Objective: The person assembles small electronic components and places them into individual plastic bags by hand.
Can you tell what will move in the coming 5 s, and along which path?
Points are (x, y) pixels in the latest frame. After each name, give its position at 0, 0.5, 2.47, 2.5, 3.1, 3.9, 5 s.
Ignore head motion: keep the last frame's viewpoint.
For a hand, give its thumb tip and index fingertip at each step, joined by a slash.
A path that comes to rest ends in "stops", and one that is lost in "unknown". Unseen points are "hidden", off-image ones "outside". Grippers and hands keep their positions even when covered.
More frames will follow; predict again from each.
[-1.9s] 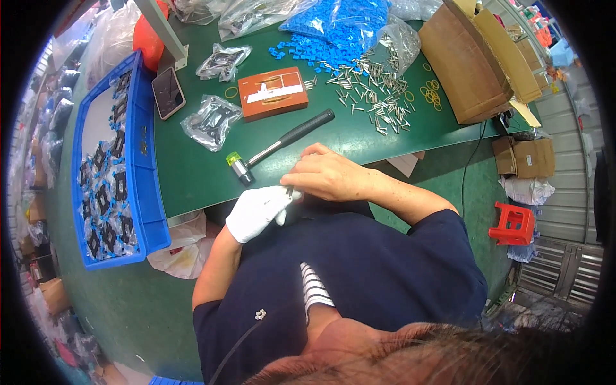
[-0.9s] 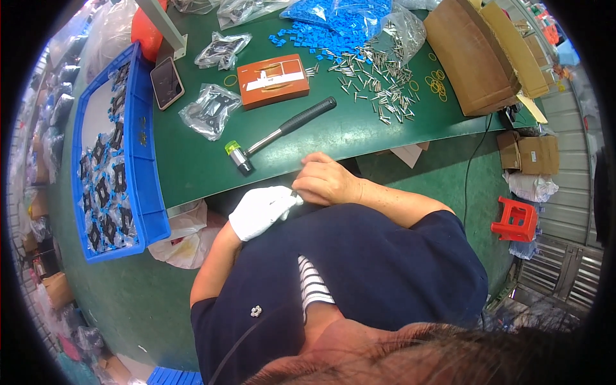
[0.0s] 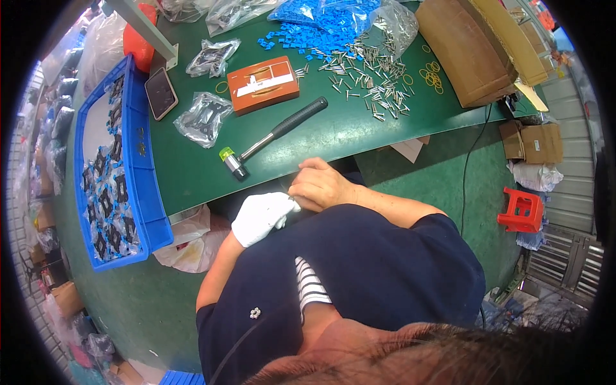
left hand: (290, 203)/(295, 211) (292, 206)/(295, 213) (298, 194)/(301, 205) (298, 194)/(300, 205) (300, 199)/(301, 207) (301, 199)/(303, 197) (284, 195)/(285, 198)
right hand: (296, 194)/(294, 191) (300, 198)/(294, 193) (289, 161)/(281, 160) (289, 164)/(281, 163) (297, 192)/(291, 191) (287, 192)/(287, 192) (293, 181)/(303, 177)

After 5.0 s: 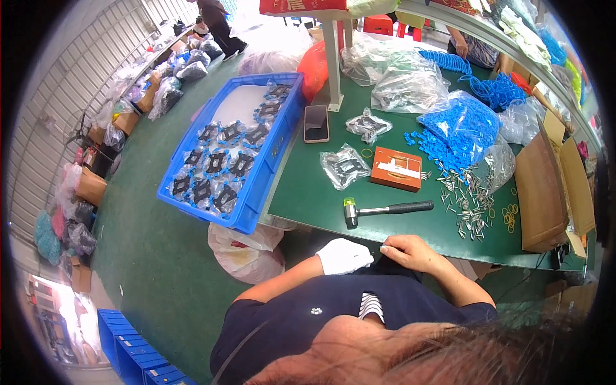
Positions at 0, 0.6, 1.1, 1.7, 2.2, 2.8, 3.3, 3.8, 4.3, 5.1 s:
black metal cross bracket: hidden hidden hidden hidden (347, 259) (380, 245) (377, 248) (380, 248) (370, 248) (373, 251)
small blue plastic cap: hidden (376, 250) (373, 259) (362, 258) (353, 257) (355, 253) hidden hidden hidden hidden
left hand: (368, 258)/(364, 261) (362, 267)/(358, 268) (366, 269)/(358, 270) (365, 274)/(357, 274) (358, 249)/(354, 263) (372, 238)/(384, 239) (376, 242)/(377, 242) (376, 247)/(378, 243) (369, 239)/(373, 237) (372, 241)/(373, 240)
right hand: (384, 250)/(389, 252) (380, 253)/(378, 256) (378, 262)/(380, 263) (376, 268)/(384, 271) (379, 247)/(382, 256) (438, 199)/(442, 200) (402, 225)/(398, 223) (388, 223)/(382, 222) (408, 231)/(407, 226) (395, 242)/(393, 236)

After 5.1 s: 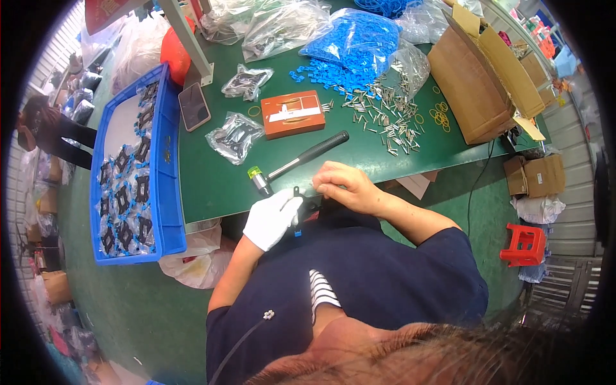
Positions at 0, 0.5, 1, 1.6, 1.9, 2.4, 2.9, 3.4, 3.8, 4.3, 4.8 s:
black metal cross bracket: (303, 209) (304, 209) (302, 214) (300, 222) (303, 223) (304, 226) (305, 224) (303, 223) (306, 221) (311, 219) hidden
small silver screw: (314, 188) (298, 190) (294, 200) (299, 209) (300, 212) hidden hidden hidden hidden hidden hidden
left hand: (297, 201)/(298, 198) (299, 202)/(298, 202) (296, 208)/(295, 205) (299, 215)/(303, 214) (301, 219)/(306, 223) (301, 218)/(306, 228) (301, 217)/(304, 224) (299, 216)/(304, 224) (303, 216)/(305, 225) (308, 217)/(309, 223) (315, 221)/(313, 222)
right hand: (320, 192)/(315, 187) (305, 191)/(301, 188) (301, 201)/(296, 193) (314, 207)/(299, 200) (311, 211)/(300, 205) (313, 214)/(303, 207) (351, 99)/(352, 98) (347, 98)/(344, 99) (340, 98)/(341, 97) (314, 184)/(302, 180) (306, 211)/(296, 207)

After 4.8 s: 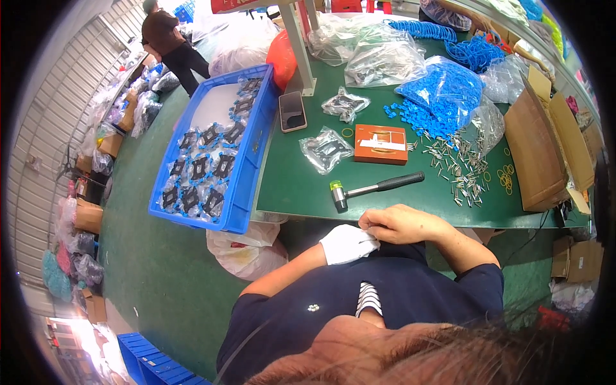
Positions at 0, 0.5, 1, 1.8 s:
small blue plastic cap: (377, 215) (373, 222) (369, 229) hidden
right hand: (372, 232)/(364, 226) (368, 233)/(362, 233) (371, 235)/(368, 229) (395, 199)/(389, 195)

